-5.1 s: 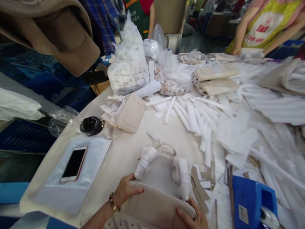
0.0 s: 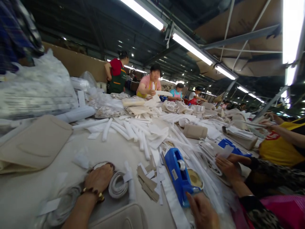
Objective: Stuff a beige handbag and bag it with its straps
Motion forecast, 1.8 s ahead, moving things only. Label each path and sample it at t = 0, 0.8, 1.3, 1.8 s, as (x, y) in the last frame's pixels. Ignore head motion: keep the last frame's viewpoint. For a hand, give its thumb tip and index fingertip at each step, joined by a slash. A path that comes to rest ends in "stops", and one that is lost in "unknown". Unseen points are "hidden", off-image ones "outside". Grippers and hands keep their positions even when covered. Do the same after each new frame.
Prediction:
right hand: (187, 194)/(190, 202) (171, 181)/(169, 185) unknown

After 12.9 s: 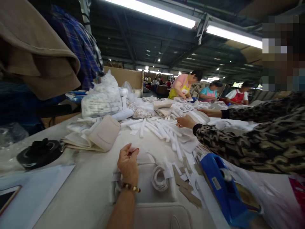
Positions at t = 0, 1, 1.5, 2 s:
beige handbag with coiled straps: (145, 205) (145, 205) (145, 205) (151, 210)
small white wrapping piece: (133, 151) (139, 150) (139, 151) (140, 174)
left hand: (138, 148)/(130, 144) (142, 151)/(137, 143) (142, 153)/(138, 143) (141, 183)/(137, 166)

